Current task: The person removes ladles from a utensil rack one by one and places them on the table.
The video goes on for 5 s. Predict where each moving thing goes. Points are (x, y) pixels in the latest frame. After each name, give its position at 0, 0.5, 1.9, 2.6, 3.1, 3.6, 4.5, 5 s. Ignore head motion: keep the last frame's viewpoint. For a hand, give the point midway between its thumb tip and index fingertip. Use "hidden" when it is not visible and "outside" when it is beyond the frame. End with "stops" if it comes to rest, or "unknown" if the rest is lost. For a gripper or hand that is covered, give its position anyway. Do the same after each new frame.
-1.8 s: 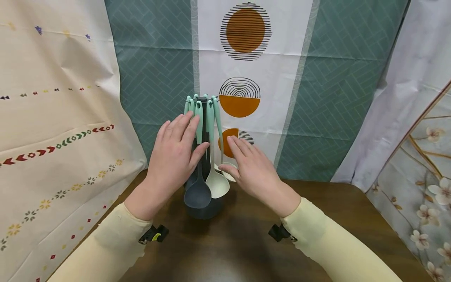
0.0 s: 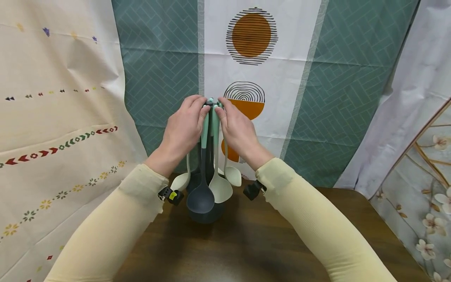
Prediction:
dark gray utensil rack with hanging ladles: (209, 160) (215, 165) (218, 171) stops
cream ladle with mint handle: (226, 150) (234, 156) (237, 159) stops
cream ladle with mint handle: (216, 158) (223, 165) (225, 170) stops
left hand: (205, 104) (212, 109) (222, 113) stops
right hand: (214, 103) (222, 108) (238, 121) (239, 159) (235, 173) (236, 170) (232, 172) (233, 173)

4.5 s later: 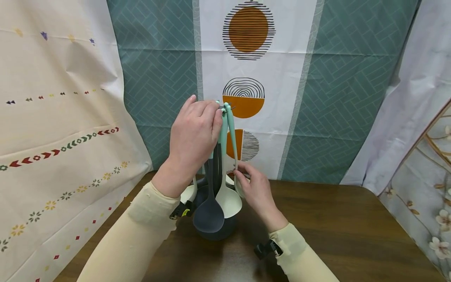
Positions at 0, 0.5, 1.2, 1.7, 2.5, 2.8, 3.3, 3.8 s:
cream ladle with mint handle: (236, 157) (237, 157) (240, 156) (244, 155) (267, 162) (279, 170) (286, 180) (306, 192)
right hand: (231, 170) (232, 171) (236, 170) (239, 169) (264, 177) (276, 184) (287, 191) (306, 201)

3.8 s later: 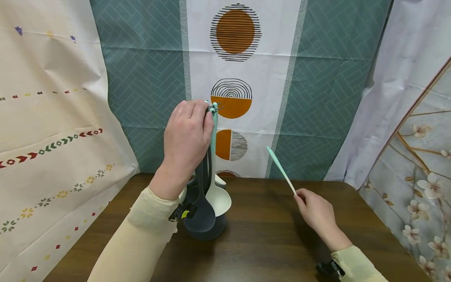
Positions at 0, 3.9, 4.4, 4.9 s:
cream ladle with mint handle: (292, 189) hidden hidden (372, 221)

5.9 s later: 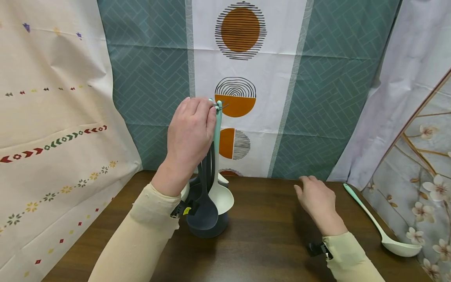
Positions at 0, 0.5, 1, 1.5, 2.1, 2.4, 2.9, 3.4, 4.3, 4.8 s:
cream ladle with mint handle: (216, 165) (216, 165) (216, 165) (216, 165) (217, 164) (217, 164) (218, 165) (219, 164) (224, 162) (227, 162)
right hand: (297, 184) (263, 175) (228, 169) (218, 167) (214, 172) (213, 175) (215, 176) (215, 175) (219, 172) (221, 171)

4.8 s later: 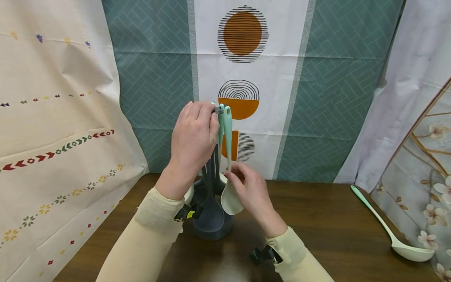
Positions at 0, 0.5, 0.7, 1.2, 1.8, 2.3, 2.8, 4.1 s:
cream ladle with mint handle: (230, 164) (238, 164) (242, 165) (252, 169) (261, 173) (272, 177) (281, 180) (297, 185)
right hand: (224, 173) (233, 173) (237, 174) (248, 178) (258, 182) (268, 184) (278, 187) (295, 189)

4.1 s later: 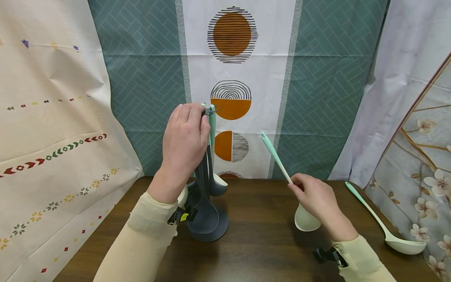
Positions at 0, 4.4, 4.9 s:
cream ladle with mint handle: (290, 183) (364, 213) (368, 222)
right hand: (288, 187) (362, 211) (317, 189)

